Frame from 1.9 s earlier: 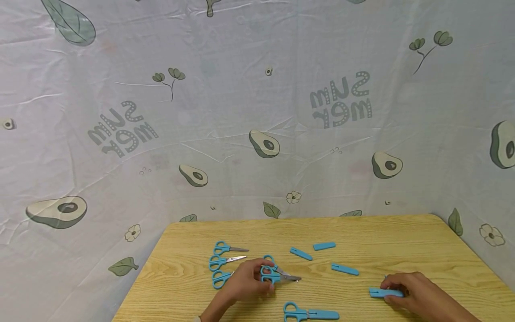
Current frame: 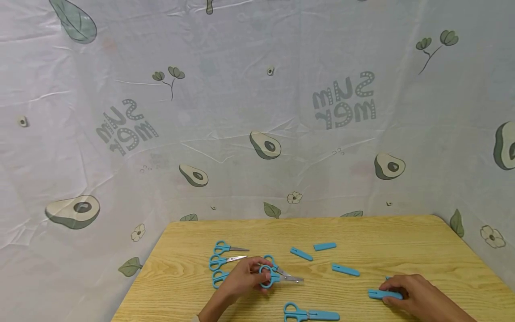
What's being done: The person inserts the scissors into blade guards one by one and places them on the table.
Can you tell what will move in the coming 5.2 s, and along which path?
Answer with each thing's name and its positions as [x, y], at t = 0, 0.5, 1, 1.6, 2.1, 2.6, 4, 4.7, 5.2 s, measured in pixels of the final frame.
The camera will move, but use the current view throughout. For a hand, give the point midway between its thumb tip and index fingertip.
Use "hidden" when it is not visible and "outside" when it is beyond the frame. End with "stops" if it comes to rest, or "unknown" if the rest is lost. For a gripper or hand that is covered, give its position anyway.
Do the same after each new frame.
blue-handled scissors: [278, 277] [277, 275] [276, 274] [276, 273] [276, 270] [280, 263] [282, 249] [285, 252] [287, 252]
blue blade guard: [385, 294] [383, 292] [381, 290] [377, 287] [372, 282] [369, 272] [342, 256] [333, 258] [329, 258]
left hand: [278, 271] [276, 269] [275, 267] [275, 267] [274, 264] [278, 256] [282, 243] [285, 245] [285, 246]
right hand: [385, 298] [383, 294] [381, 291] [379, 287] [372, 282] [368, 272] [342, 255] [334, 257] [330, 257]

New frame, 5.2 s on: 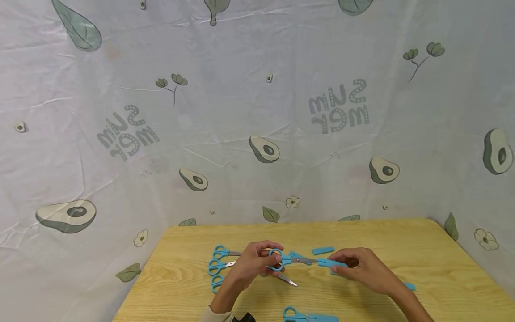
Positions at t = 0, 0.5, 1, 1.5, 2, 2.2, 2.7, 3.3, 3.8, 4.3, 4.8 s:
blue-handled scissors: [290, 260] [291, 260] [297, 257] [296, 255] [296, 257] [297, 258] [299, 258] [297, 253] [298, 250] [295, 255] [294, 260]
blue blade guard: [333, 264] [331, 263] [330, 260] [325, 257] [323, 259] [324, 261] [323, 260] [321, 255] [321, 250] [318, 256] [316, 263]
left hand: [288, 254] [290, 253] [296, 252] [295, 250] [295, 252] [296, 252] [299, 252] [297, 248] [297, 245] [296, 251] [295, 258]
right hand: [334, 263] [332, 262] [331, 259] [325, 256] [324, 259] [325, 259] [325, 259] [323, 254] [322, 250] [318, 256] [315, 263]

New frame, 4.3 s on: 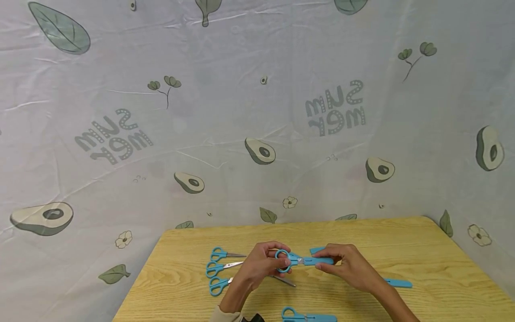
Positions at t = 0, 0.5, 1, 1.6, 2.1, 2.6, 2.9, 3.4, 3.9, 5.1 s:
blue-handled scissors: [295, 260] [295, 266] [296, 265] [294, 263] [291, 261] [290, 258] [290, 258] [291, 260] [297, 264] [297, 277]
blue blade guard: [319, 261] [318, 268] [318, 267] [316, 265] [314, 262] [312, 258] [312, 258] [312, 260] [314, 264] [314, 277]
left hand: [296, 257] [296, 264] [297, 263] [296, 260] [292, 256] [290, 254] [291, 255] [292, 258] [298, 263] [299, 274]
right hand: [319, 262] [317, 269] [316, 266] [315, 264] [320, 261] [322, 258] [322, 258] [319, 260] [316, 263] [317, 277]

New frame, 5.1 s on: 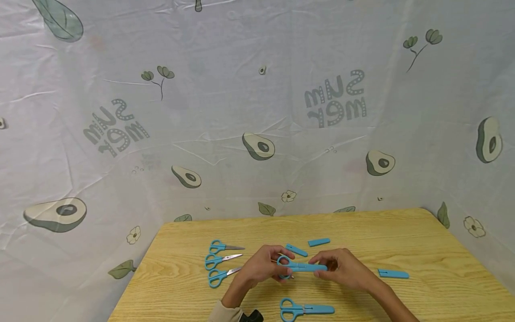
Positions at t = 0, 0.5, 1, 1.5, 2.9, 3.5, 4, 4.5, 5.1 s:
blue-handled scissors: [296, 267] [297, 273] [296, 280] [294, 286] [295, 293] stops
blue blade guard: [313, 267] [312, 273] [311, 281] [307, 288] [310, 294] stops
left hand: [298, 265] [294, 269] [293, 277] [291, 281] [285, 272] [282, 265] [278, 255] [275, 257] [277, 268]
right hand: [316, 268] [317, 275] [317, 283] [317, 287] [322, 282] [325, 272] [338, 262] [343, 262] [342, 267]

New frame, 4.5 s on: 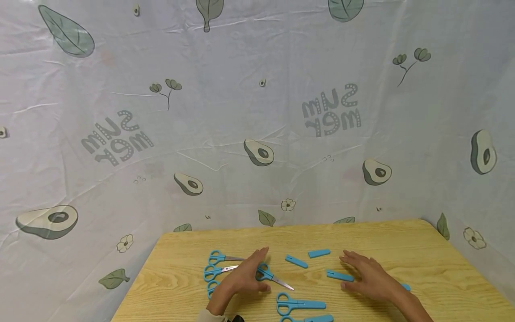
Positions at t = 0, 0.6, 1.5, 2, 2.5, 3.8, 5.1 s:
blue-handled scissors: [273, 278] [272, 277] [273, 279] [273, 279] [272, 279] [274, 265] [275, 265]
blue blade guard: [340, 276] [341, 276] [340, 278] [340, 277] [341, 280] [334, 269] [330, 268]
left hand: [275, 266] [277, 277] [275, 278] [275, 279] [273, 278] [275, 261] [276, 262]
right hand: [344, 271] [343, 276] [343, 279] [344, 279] [344, 282] [339, 266] [335, 265]

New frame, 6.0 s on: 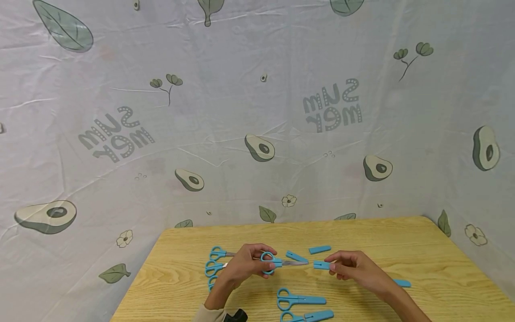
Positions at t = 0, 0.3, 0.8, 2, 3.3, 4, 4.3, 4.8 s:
blue-handled scissors: [280, 263] [281, 263] [282, 264] [285, 265] [289, 266] stops
blue blade guard: [327, 266] [326, 266] [324, 267] [320, 267] [316, 268] stops
left hand: [281, 260] [281, 260] [283, 261] [285, 261] [289, 262] stops
right hand: [332, 263] [331, 263] [330, 264] [325, 264] [321, 264] stops

